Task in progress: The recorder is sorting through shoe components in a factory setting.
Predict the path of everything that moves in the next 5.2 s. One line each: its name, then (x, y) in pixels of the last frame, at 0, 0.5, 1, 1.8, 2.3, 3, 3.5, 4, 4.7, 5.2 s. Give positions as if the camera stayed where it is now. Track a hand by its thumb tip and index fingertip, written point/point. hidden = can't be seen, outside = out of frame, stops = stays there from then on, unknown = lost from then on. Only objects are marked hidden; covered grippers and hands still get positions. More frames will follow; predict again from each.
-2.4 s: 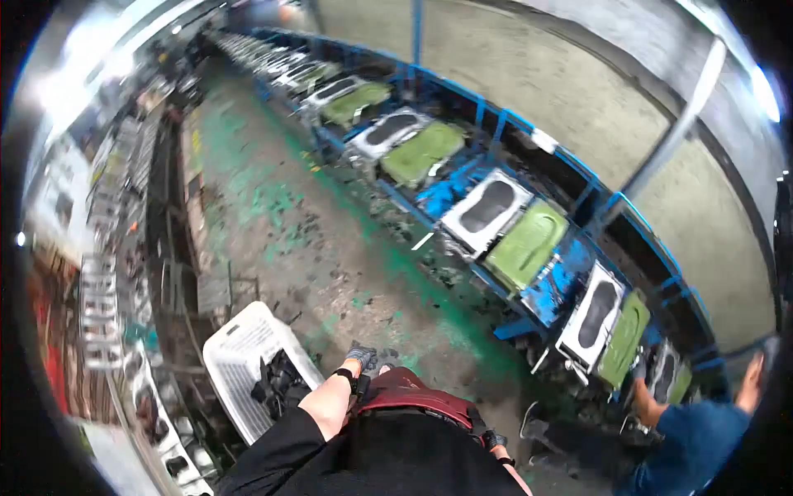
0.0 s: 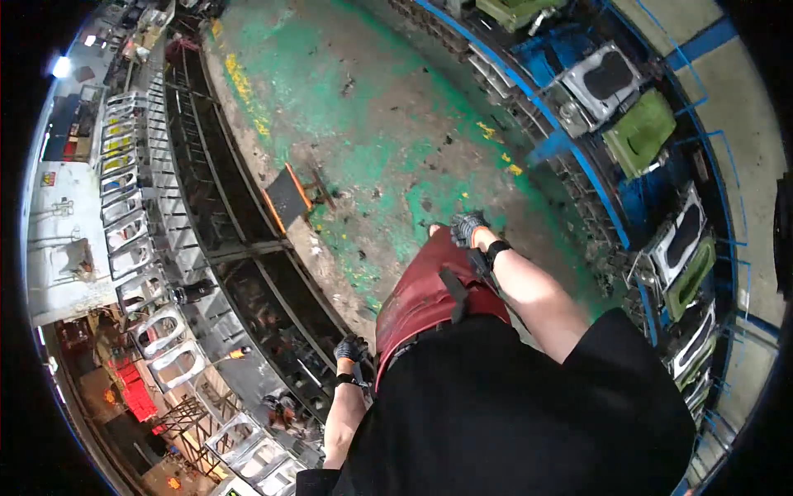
left hand: (361, 349)/(363, 344) (314, 163)/(316, 160) (341, 118)/(339, 122) (348, 114)/(354, 117) (300, 113)/(308, 110) (338, 103)/(338, 103) (372, 110)/(377, 107) (371, 109)/(371, 110) (374, 125)/(375, 125) (378, 138)/(385, 141)
right hand: (446, 219)/(441, 226) (404, 44)/(393, 45) (377, 160)/(372, 159) (393, 189)/(395, 186) (367, 210)/(365, 203) (361, 157)/(356, 157) (386, 120)/(380, 121) (387, 127)/(383, 129) (393, 142)/(387, 145) (377, 140)/(381, 139)

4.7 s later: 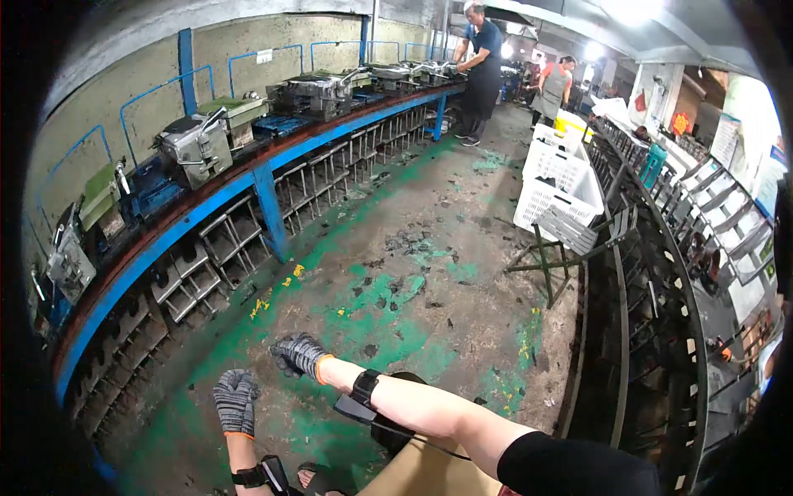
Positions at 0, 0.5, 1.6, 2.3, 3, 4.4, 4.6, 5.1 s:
left hand: (250, 376)/(249, 377) (272, 370)/(277, 364) (267, 370)/(271, 367) (272, 369)/(281, 373) (256, 373)/(266, 374) (261, 373)/(266, 372) (262, 370)/(269, 369) (270, 377)/(273, 376)
right hand: (277, 350)/(283, 361) (274, 367)/(274, 367) (272, 365)/(267, 365) (281, 371)/(270, 365) (274, 376)/(254, 367) (267, 371)/(253, 368) (268, 372)/(255, 368) (273, 374)/(266, 378)

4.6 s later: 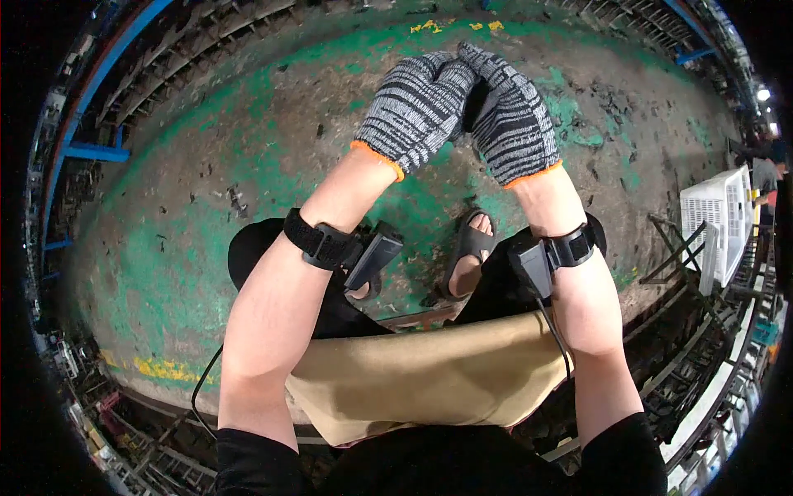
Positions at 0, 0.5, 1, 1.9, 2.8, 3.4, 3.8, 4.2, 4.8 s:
left hand: (464, 63)/(464, 72) (453, 83)/(448, 86) (426, 99)/(405, 93) (435, 157)/(425, 131) (434, 165)/(431, 131) (430, 163)/(430, 131) (429, 165)/(428, 133) (424, 164)/(421, 134) (422, 166)/(424, 133)
right hand: (470, 74)/(449, 53) (465, 84)/(444, 81) (502, 66)/(486, 48) (539, 102)/(531, 77) (519, 77)/(525, 82) (507, 77)/(514, 80) (515, 74)/(520, 79) (508, 75)/(515, 80) (504, 75)/(510, 80)

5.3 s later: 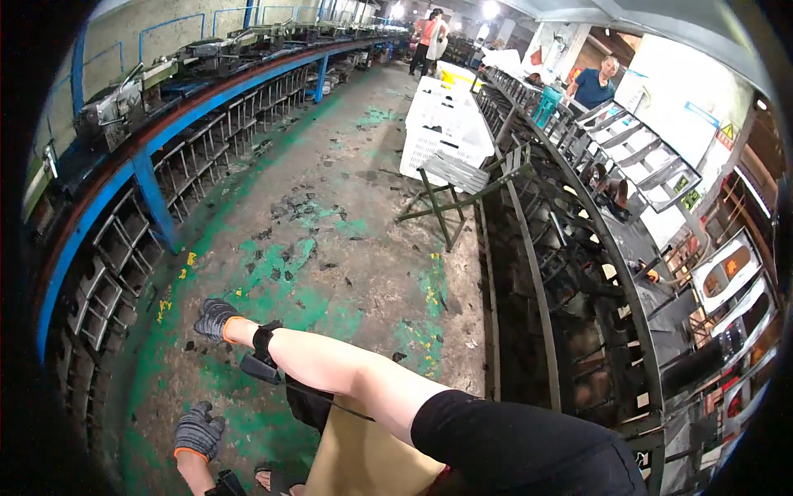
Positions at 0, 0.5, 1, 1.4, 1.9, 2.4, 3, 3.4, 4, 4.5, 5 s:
left hand: (221, 426)/(206, 410) (220, 424)/(206, 407) (217, 426)/(206, 410) (214, 426)/(207, 410) (220, 417)/(213, 401) (223, 410)/(216, 394) (215, 422)/(208, 404) stops
right hand: (200, 325)/(206, 322) (200, 322)/(208, 319) (200, 334)/(200, 325) (199, 329)/(198, 328) (201, 318)/(202, 317) (208, 311)/(210, 305) (193, 322)/(197, 318) (196, 329)/(197, 326) (198, 330)/(203, 323) stops

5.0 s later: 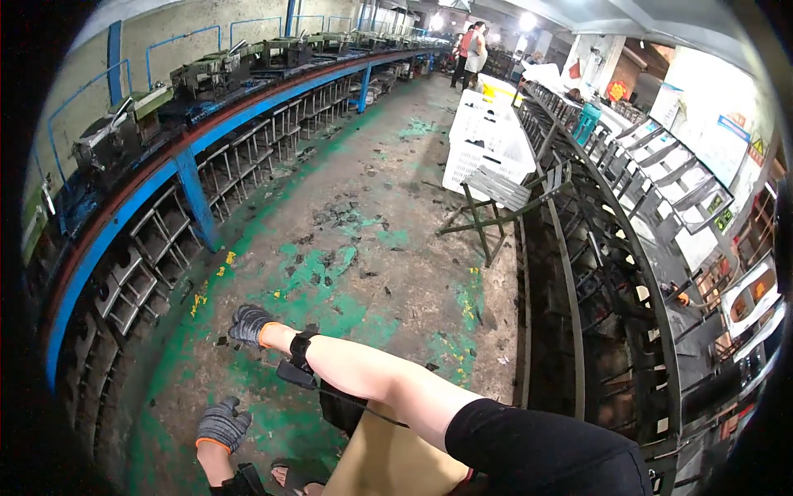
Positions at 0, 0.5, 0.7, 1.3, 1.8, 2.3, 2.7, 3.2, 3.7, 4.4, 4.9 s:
left hand: (247, 419)/(232, 403) (247, 418)/(233, 403) (248, 415)/(234, 399) (255, 414)/(248, 411) (245, 413)/(237, 403) (248, 416)/(241, 408) (247, 414)/(240, 406) (243, 412)/(241, 404) (247, 414)/(235, 402) (242, 410)/(242, 404) (242, 414)/(239, 411)
right hand: (233, 332)/(239, 327) (234, 334)/(239, 329) (234, 332)/(241, 325) (241, 332)/(246, 324) (236, 333)/(245, 325) (234, 338)/(243, 330) (231, 339)/(241, 333) (241, 343)/(245, 332) (230, 345)/(238, 334) (230, 344)/(236, 330) (226, 349)/(235, 337)

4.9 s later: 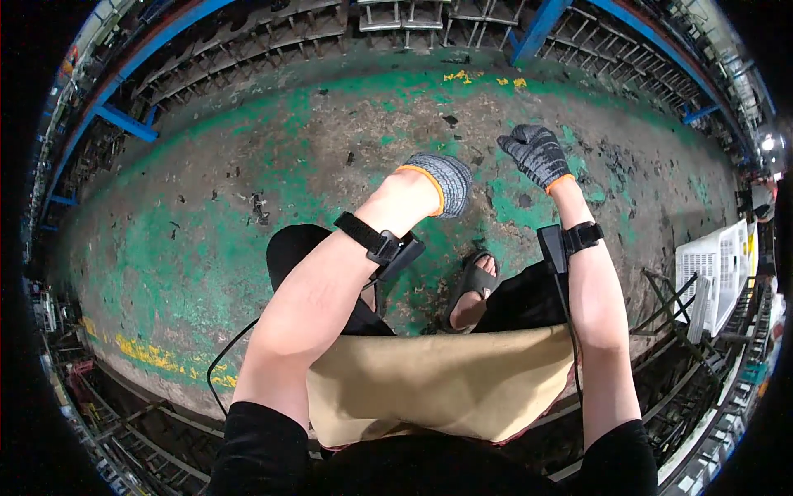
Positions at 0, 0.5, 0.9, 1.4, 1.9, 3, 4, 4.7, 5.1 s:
left hand: (452, 196)/(446, 189) (477, 173)/(467, 161) (482, 115)/(487, 113) (462, 90)/(461, 83) (471, 93)/(460, 77) (498, 107)/(492, 116) (457, 79)/(440, 94) (498, 202)/(500, 197) (490, 227)/(491, 218)
right hand: (502, 141)/(515, 142) (502, 145)/(515, 146) (502, 147)/(517, 147) (502, 144)/(516, 149) (500, 148)/(512, 150) (484, 122)/(488, 118) (518, 142)/(504, 123) (426, 188)/(443, 181) (377, 250)/(410, 250)

